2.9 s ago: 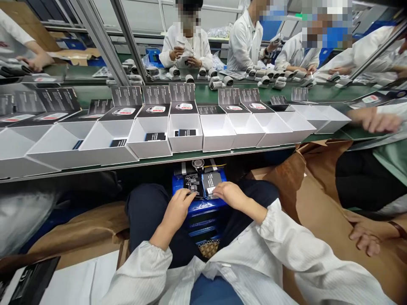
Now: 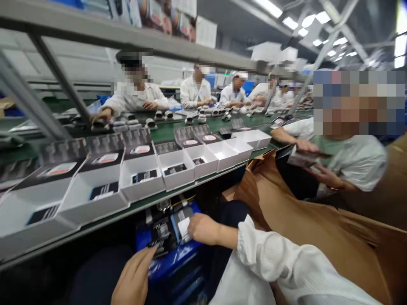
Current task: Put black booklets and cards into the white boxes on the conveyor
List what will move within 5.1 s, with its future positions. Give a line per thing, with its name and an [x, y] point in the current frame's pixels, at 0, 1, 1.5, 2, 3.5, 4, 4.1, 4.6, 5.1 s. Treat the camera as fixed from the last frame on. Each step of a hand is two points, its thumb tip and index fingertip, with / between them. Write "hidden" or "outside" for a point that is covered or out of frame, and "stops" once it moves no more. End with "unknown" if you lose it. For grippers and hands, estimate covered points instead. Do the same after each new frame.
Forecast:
white box with black lid: [141, 178] [141, 178] [141, 178] [141, 178] [141, 178] [141, 178] [141, 178] [141, 178] outside
white box with black lid: [176, 169] [176, 169] [176, 169] [176, 169] [176, 169] [176, 169] [176, 169] [176, 169] outside
white box with black lid: [202, 160] [202, 160] [202, 160] [202, 160] [202, 160] [202, 160] [202, 160] [202, 160] [78, 210]
white box with black lid: [223, 154] [223, 154] [223, 154] [223, 154] [223, 154] [223, 154] [223, 154] [223, 154] [133, 193]
white box with black lid: [238, 149] [238, 149] [238, 149] [238, 149] [238, 149] [212, 166] [207, 169] [179, 186] [173, 181]
black booklet and card set: [175, 169] [175, 169] [175, 169] [175, 169] [175, 169] [175, 169] [175, 169] [175, 169] [22, 236]
black booklet and card set: [198, 161] [198, 161] [198, 161] [198, 161] [198, 161] [198, 161] [198, 161] [198, 161] [85, 206]
black booklet and card set: [183, 224] [216, 145] [218, 160] [218, 160] [218, 160] [218, 160] [218, 160] [218, 160] [136, 194]
black booklet and card set: hidden hidden [187, 226] [186, 226] hidden hidden hidden [173, 186] [165, 184]
left hand: [143, 273]/[156, 254] [163, 239]/[167, 222] [154, 255]/[167, 239] [154, 285]/[167, 265] [118, 284]/[126, 266] [122, 296]/[128, 277] [122, 296]/[127, 279] outside/[47, 287] outside
right hand: [192, 233]/[194, 234] [226, 152]/[220, 150] [190, 240]/[187, 231] [191, 237]/[193, 239] unknown

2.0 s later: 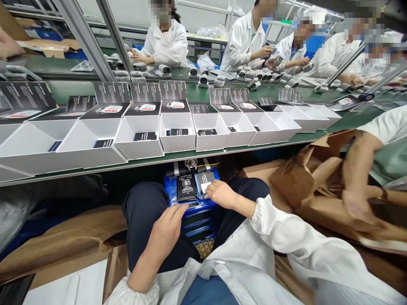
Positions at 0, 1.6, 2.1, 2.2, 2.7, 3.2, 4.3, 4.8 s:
white box with black lid: [177, 132] [177, 132] [177, 132] [177, 132] [177, 132] outside hidden hidden
white box with black lid: [211, 131] [211, 131] [211, 131] [211, 131] [211, 131] [74, 150] hidden hidden
white box with black lid: [238, 129] [238, 129] [238, 129] [238, 129] [238, 129] [119, 142] hidden hidden
white box with black lid: [262, 128] [262, 128] [262, 128] [262, 128] [262, 128] [161, 140] [9, 151] [9, 151]
white box with black lid: [284, 125] [284, 125] [241, 136] [233, 138] [202, 147] [199, 139] [174, 133] [174, 133]
white box with black lid: [302, 119] [302, 119] [302, 119] [302, 119] [302, 119] [302, 119] [302, 119] [259, 124]
white box with black lid: [316, 117] [316, 117] [316, 117] [316, 117] [316, 117] [316, 117] [316, 117] [284, 121]
white box with black lid: [329, 114] [329, 114] [329, 114] [329, 114] [329, 114] [329, 114] [329, 114] [303, 115]
black booklet and card set: [207, 132] [207, 132] [207, 132] [207, 132] [207, 132] [87, 152] hidden hidden
black booklet and card set: [232, 130] [232, 130] [232, 130] [232, 130] [232, 130] [129, 142] hidden hidden
black booklet and card set: [257, 129] [257, 129] [257, 129] [257, 129] [257, 129] [167, 143] [129, 142] [129, 142]
black booklet and card set: [205, 183] hidden hidden hidden [200, 145] [195, 141] [102, 145] [102, 145]
left hand: [178, 215]/[189, 206] [152, 205]/[158, 195] [155, 213]/[159, 203] [155, 213]/[159, 204] [110, 203]/[108, 190] [76, 163]/[60, 160] unknown

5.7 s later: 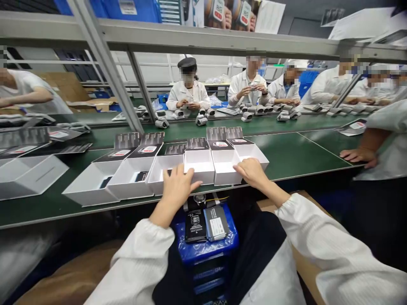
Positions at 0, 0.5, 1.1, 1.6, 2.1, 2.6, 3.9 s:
white box with black lid: [164, 174] [128, 182] [118, 184] stops
white box with black lid: [199, 165] [169, 177] [156, 176] stops
white box with black lid: [226, 166] [198, 175] [186, 173] stops
white box with black lid: [252, 158] [228, 167] [219, 165] stops
black booklet and card set: [216, 223] [216, 223] [216, 223] [218, 221] [155, 168] [162, 174] [162, 174]
black booklet and card set: hidden hidden hidden hidden [207, 232] [216, 222] [193, 170]
left hand: [200, 181]/[193, 171] [168, 184]/[156, 187] [187, 240]/[197, 223] [189, 241]/[201, 234] [162, 226]/[164, 215] [189, 241]/[200, 230] [190, 238]/[201, 230]
right hand: [235, 165]/[242, 172] [202, 178]/[214, 180] [220, 235]/[217, 225] [218, 231]/[218, 233] [158, 177]/[154, 174] [222, 234]/[219, 233] [222, 233]/[221, 232]

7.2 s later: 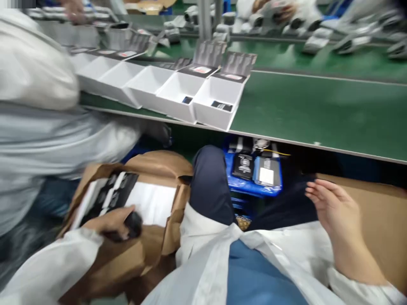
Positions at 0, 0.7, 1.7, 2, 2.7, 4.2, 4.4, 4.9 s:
bundle of black booklets: [132, 224] [245, 229] [232, 208] [237, 190] [245, 158] stops
white paper band: hidden [250, 239] [285, 195] [332, 161] hidden hidden hidden hidden
left hand: [138, 203]/[134, 200] [234, 225]/[242, 203] [224, 188]/[237, 195] unknown
right hand: [313, 186]/[316, 182] [266, 242]/[259, 229] [314, 195]/[312, 201] [383, 153]/[375, 160] [332, 149]/[334, 149] [274, 178]/[269, 177] [270, 180]/[271, 180] [261, 151]/[263, 150]

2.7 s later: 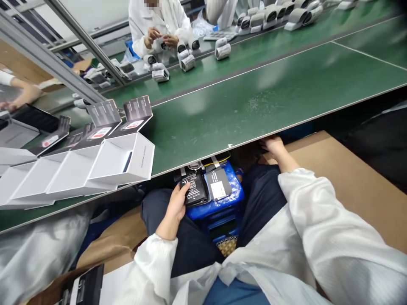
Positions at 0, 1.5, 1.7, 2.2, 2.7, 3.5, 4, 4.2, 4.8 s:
left hand: [192, 182]/[191, 180] [191, 207]/[196, 192] [188, 207]/[196, 195] [183, 182]/[185, 177] [190, 172]/[194, 170] stops
right hand: [261, 136]/[262, 135] [228, 193]/[225, 193] [225, 197]/[227, 195] [205, 172]/[208, 170] [200, 171]/[207, 171] [212, 156]/[212, 161] [213, 168]/[213, 166] [212, 162]/[213, 160] [204, 174]/[205, 175]

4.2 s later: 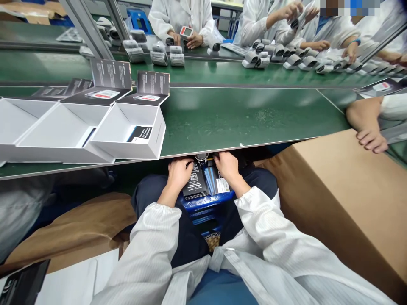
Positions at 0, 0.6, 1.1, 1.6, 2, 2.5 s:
left hand: [191, 162]/[194, 160] [192, 163]/[194, 162] [196, 164]/[197, 161] [194, 147]/[192, 137] [192, 152]/[191, 142] [184, 167]/[185, 163]
right hand: [214, 157]/[215, 155] [204, 166]/[204, 168] [199, 163]/[196, 165] [218, 155]/[215, 154] [211, 155]/[206, 151] [233, 161]/[227, 159]

